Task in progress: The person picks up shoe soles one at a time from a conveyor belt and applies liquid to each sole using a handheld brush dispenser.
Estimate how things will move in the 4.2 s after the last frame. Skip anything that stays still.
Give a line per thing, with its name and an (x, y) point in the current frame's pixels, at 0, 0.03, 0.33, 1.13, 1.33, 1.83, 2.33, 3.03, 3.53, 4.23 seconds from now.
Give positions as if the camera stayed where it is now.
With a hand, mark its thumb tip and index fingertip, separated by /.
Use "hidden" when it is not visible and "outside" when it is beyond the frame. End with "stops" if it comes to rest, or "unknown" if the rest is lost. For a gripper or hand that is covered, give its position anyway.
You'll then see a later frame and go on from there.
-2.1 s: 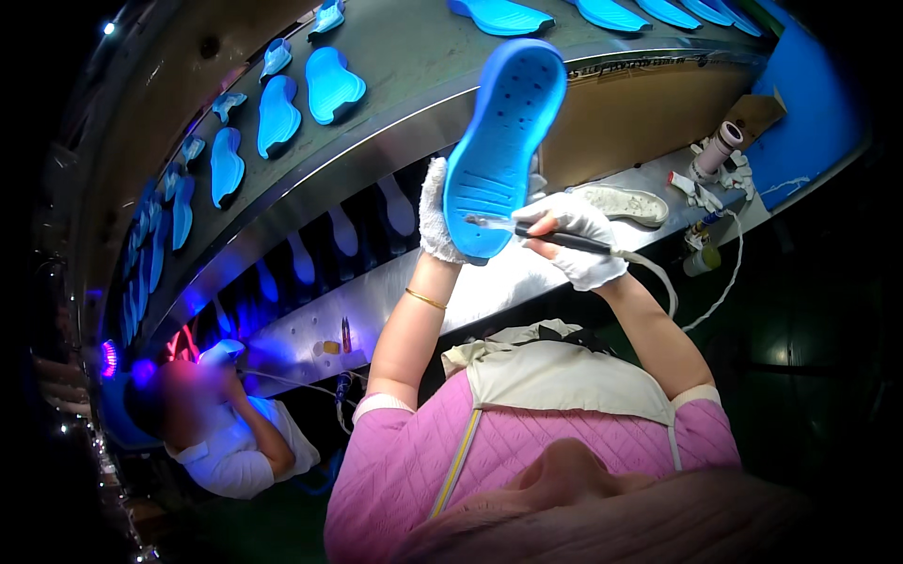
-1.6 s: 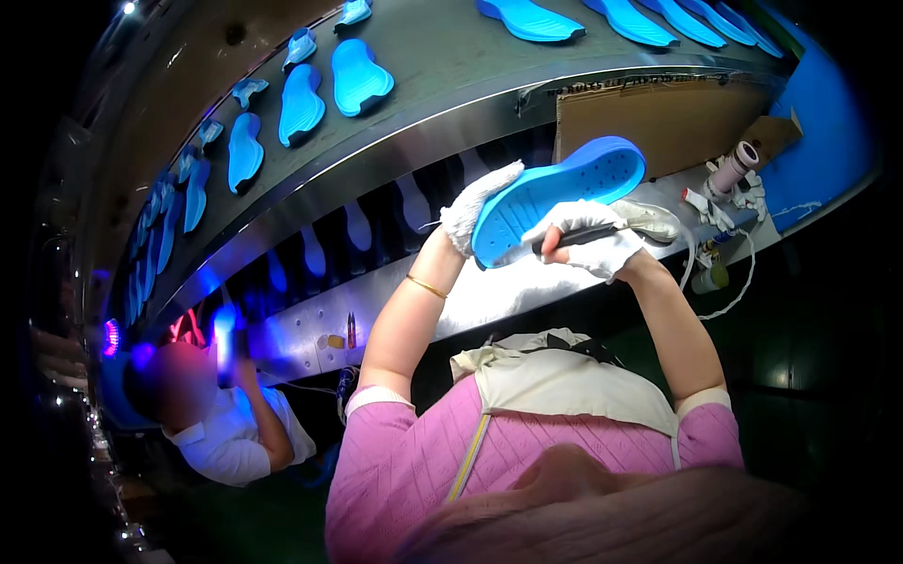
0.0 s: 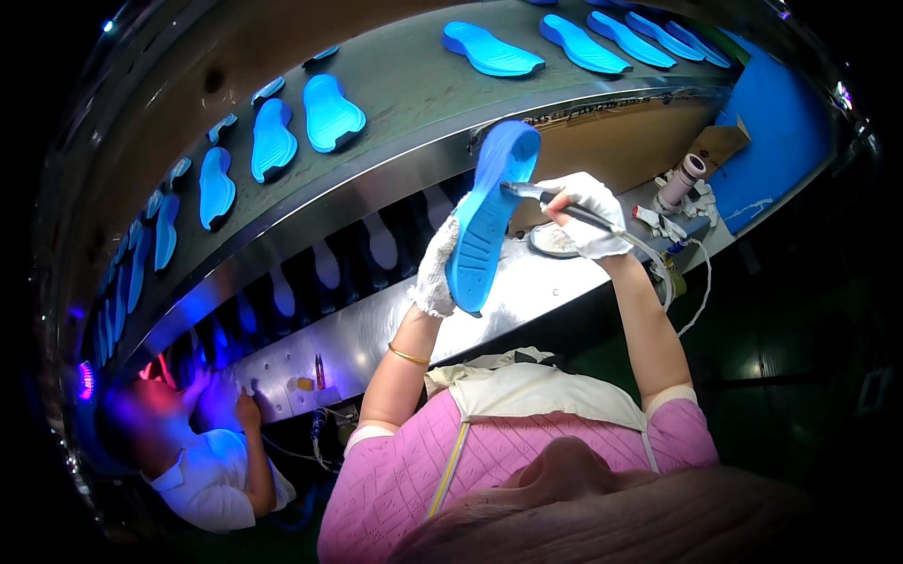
brush dispenser with hose: (562, 204) (561, 207) (584, 211) (543, 256) (558, 252) (551, 252) (506, 239) (515, 303) (512, 315) (513, 301)
blue shoe sole: (488, 214) (487, 213) (426, 109) (413, 75) stops
blue shoe sole: (332, 113) (332, 113) (332, 113) (305, 116) (305, 121) (451, 313) (488, 277) (468, 293) (444, 255) (409, 232)
left hand: (453, 224)/(474, 200) (452, 223)/(471, 199) (365, 105)/(431, 89) (317, 151)/(309, 136) (275, 131)/(275, 129) (399, 239)/(472, 228) (413, 240)/(465, 222) (405, 239)/(468, 234) (396, 264)/(470, 232) (353, 273)/(434, 196)
right hand: (555, 227)/(554, 225) (554, 224)/(553, 223) (572, 225)/(579, 219) (529, 258)/(534, 251) (543, 252)/(549, 244) (553, 261)/(562, 251) (483, 249)/(489, 239) (497, 314)/(500, 305) (495, 323)/(497, 311) (500, 312)/(501, 302)

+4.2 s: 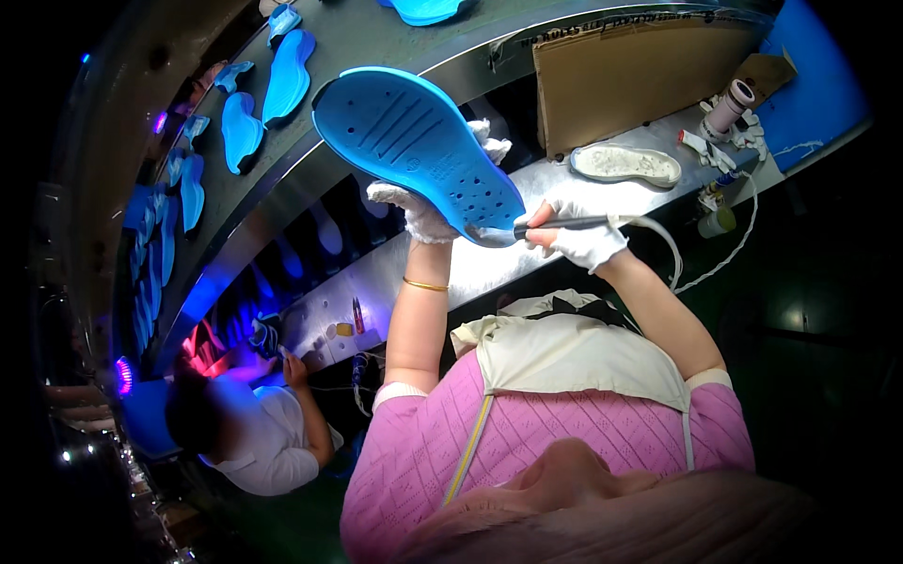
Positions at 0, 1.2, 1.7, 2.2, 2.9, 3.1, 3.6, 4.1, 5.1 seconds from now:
brush dispenser with hose: (547, 226) (560, 183) (583, 193) (567, 217) (545, 247) (554, 244) (546, 247) (537, 247) (535, 254)
blue shoe sole: (420, 152) (494, 163) (452, 204) (520, 214) (482, 186) (479, 191) (458, 149) (440, 140) (449, 136)
left hand: (364, 203)/(448, 113) (485, 114)/(505, 129) (406, 160)/(481, 157) (463, 173)/(519, 163) (421, 156)/(487, 139) (412, 157)/(484, 141) (399, 187)/(479, 135) (380, 187)/(463, 127) (376, 158)/(462, 128)
right hand: (534, 238)/(534, 227) (544, 208)/(544, 197) (565, 201)/(573, 187) (541, 212)/(547, 202) (532, 257)/(534, 243) (530, 253)/(535, 243) (524, 256)/(528, 247) (521, 257)/(520, 249) (516, 268)/(524, 253)

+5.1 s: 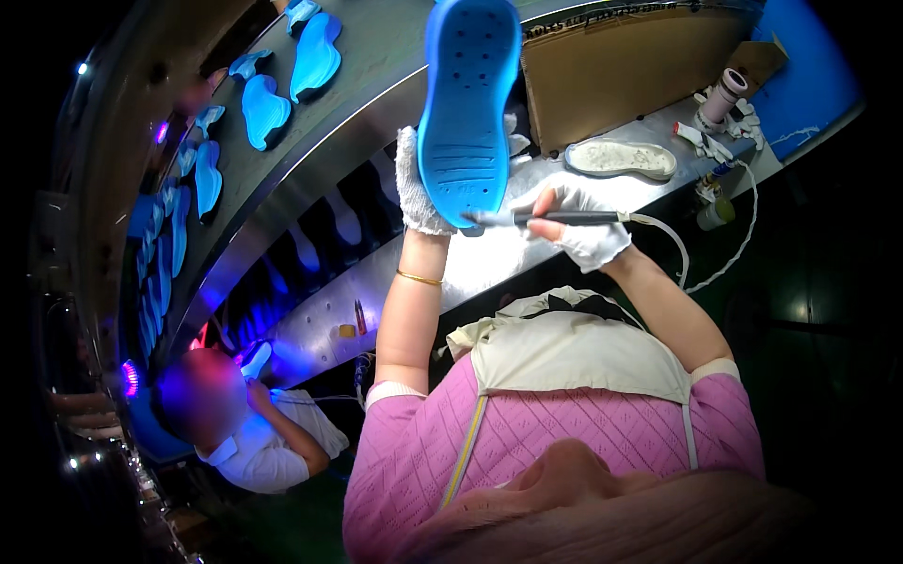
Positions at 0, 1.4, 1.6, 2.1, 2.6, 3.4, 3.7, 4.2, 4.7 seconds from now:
brush dispenser with hose: (547, 217) (579, 160) (568, 178) (596, 150) (623, 164) (603, 180) (609, 178) (597, 171) (585, 162)
blue shoe sole: (467, 113) (513, 158) (499, 150) (475, 123) (392, 8) stops
blue shoe sole: (315, 56) (315, 56) (315, 56) (315, 56) (315, 56) (315, 56) (315, 56) (315, 56) (265, 102)
blue shoe sole: (264, 111) (264, 111) (264, 111) (264, 111) (264, 111) (225, 143) (219, 147) (210, 156) (223, 134)
blue shoe sole: (207, 178) (207, 178) (207, 178) (207, 178) (207, 178) (198, 180) (184, 181) stops
left hand: (400, 131)/(476, 110) (462, 146)/(516, 147) (448, 149)/(498, 147) (410, 130)/(487, 116) (411, 48)/(433, 48) (281, 146)/(261, 135) (276, 143)/(244, 125) (282, 139)/(257, 124) (289, 148)/(279, 137)
right hand: (530, 231)/(537, 217) (567, 170)/(569, 161) (562, 192)/(560, 184) (584, 164)/(590, 157) (610, 169)/(616, 157) (592, 188)/(596, 176) (598, 183)/(603, 170) (581, 181)/(587, 165) (569, 175)/(579, 157)

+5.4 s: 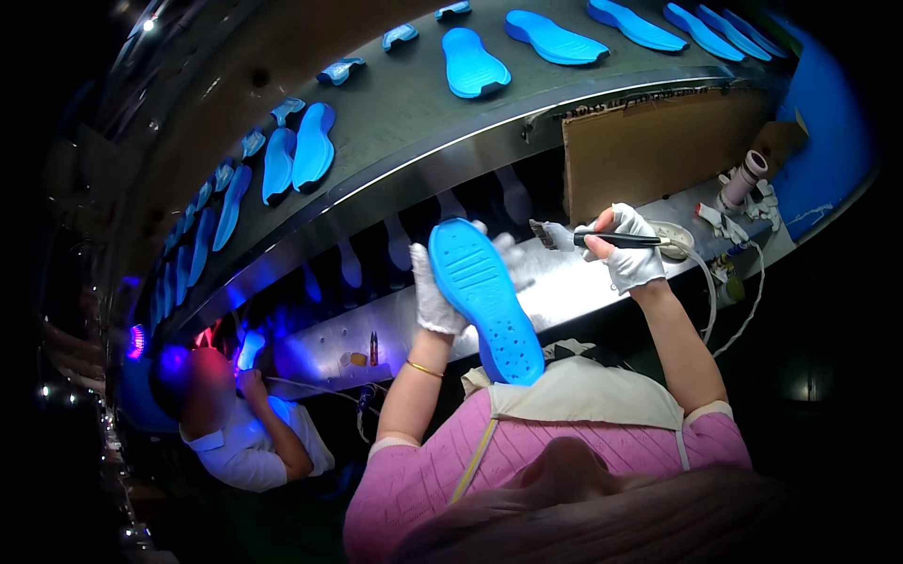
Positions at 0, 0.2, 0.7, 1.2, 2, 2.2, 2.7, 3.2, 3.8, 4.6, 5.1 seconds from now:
brush dispenser with hose: (600, 238) (566, 231) (552, 230) (540, 293) (541, 274) (532, 295) (546, 270) (540, 282) (561, 253) (567, 238) (541, 297)
blue shoe sole: (485, 299) (512, 284) (517, 274) (508, 282) (451, 227) (432, 225) (431, 210) (509, 212) (504, 227) (528, 274) (500, 254)
left hand: (413, 243)/(488, 226) (446, 225)/(509, 209) (448, 232)/(508, 213) (450, 223)/(516, 220) (406, 243)/(487, 196) (385, 250)/(462, 189) (385, 246)/(476, 182) (481, 191)/(518, 200) (492, 191)/(513, 200) (483, 237)/(537, 233) (447, 227)/(511, 212)
right hand: (586, 240)/(595, 229) (551, 235)/(562, 226) (533, 233)/(541, 222) (526, 298)/(529, 288) (523, 287)/(526, 278) (519, 301)/(518, 292) (533, 282)/(533, 272) (534, 297)/(531, 292) (550, 274)/(546, 268) (547, 239)/(557, 229) (530, 305)/(529, 290)

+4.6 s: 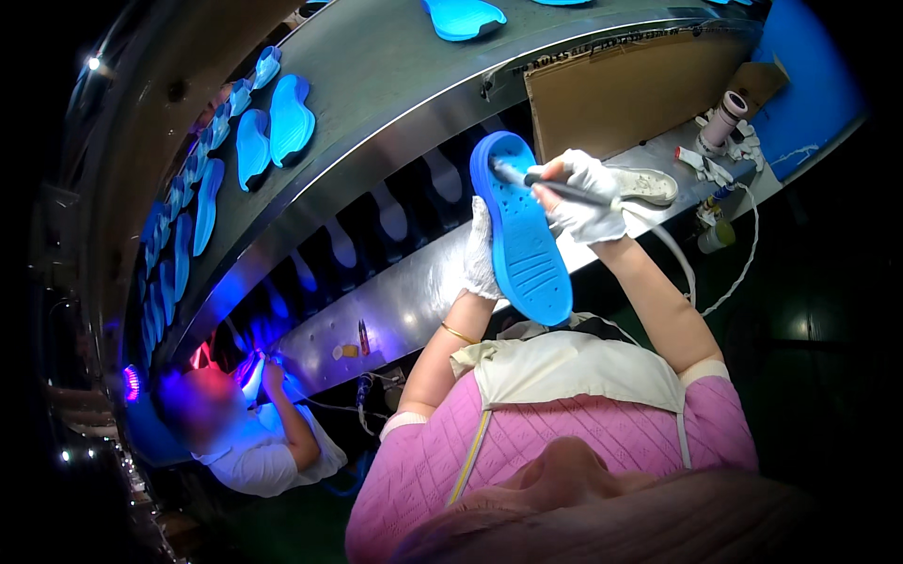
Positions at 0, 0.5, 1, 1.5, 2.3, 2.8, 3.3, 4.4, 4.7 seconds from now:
brush dispenser with hose: (556, 186) (538, 248) (551, 254) (556, 244) (537, 282) (533, 258) (554, 234) (555, 194) (566, 154)
blue shoe sole: (519, 228) (489, 210) (477, 207) (474, 167) (450, 147) (511, 164) (527, 208) (492, 175) (485, 158)
left hand: (468, 196)/(523, 186) (431, 191)/(493, 169) (415, 195)/(482, 167) (420, 205)/(485, 161) (384, 186)/(468, 147) (456, 154)/(499, 165) (495, 172)/(520, 194) (437, 194)/(483, 180) (408, 169)/(473, 151)
right hand: (535, 189)/(544, 178) (527, 258)/(524, 242) (532, 265)/(533, 257) (531, 258)/(531, 251) (521, 288)/(522, 281) (520, 273)/(517, 263) (539, 255)/(540, 247) (556, 209)/(553, 209) (561, 173)/(562, 171)

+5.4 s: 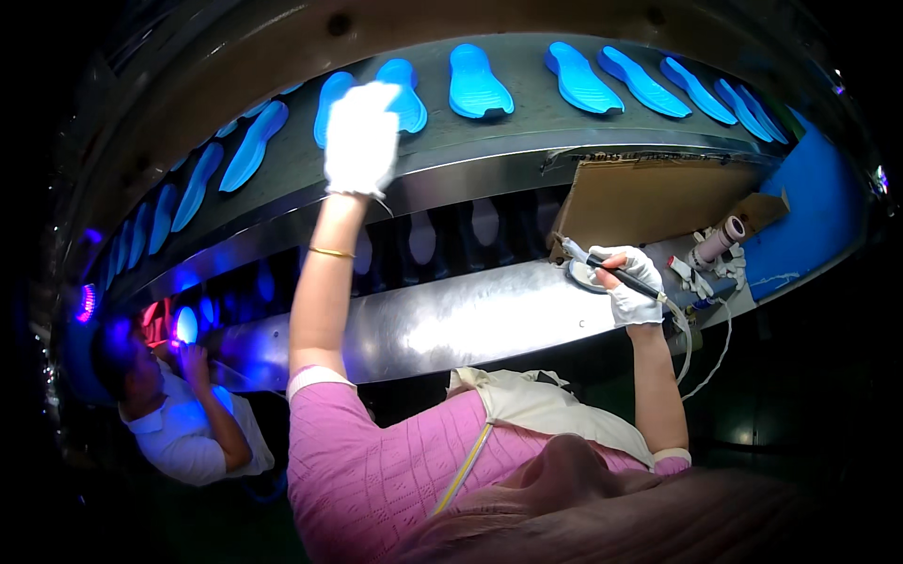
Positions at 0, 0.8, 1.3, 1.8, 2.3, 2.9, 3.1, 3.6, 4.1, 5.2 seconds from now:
brush dispenser with hose: (615, 272) (616, 279) (571, 280) (570, 287) (546, 331) (542, 331) (553, 318) (547, 324) (552, 322) (605, 291)
blue shoe sole: (401, 96) (369, 126) (507, 315) (529, 302) (508, 305) (471, 260) (458, 243) (461, 230) (527, 246) (462, 231)
left hand: (394, 125)/(391, 105) (318, 128)/(322, 111) (442, 244)/(518, 243) (478, 252)/(527, 244) (463, 247)/(518, 253) (424, 257)/(505, 234) (402, 252)/(487, 209) (397, 255)/(500, 211) (502, 221)/(534, 229) (425, 208)/(489, 212)
right hand: (595, 274)/(604, 267) (598, 276)/(607, 266) (554, 278)/(564, 270) (550, 280)/(561, 275) (537, 336)/(542, 328) (528, 337)/(531, 328) (533, 327)/(537, 320) (530, 332)/(533, 323) (537, 345)/(536, 334) (584, 299)/(591, 291)

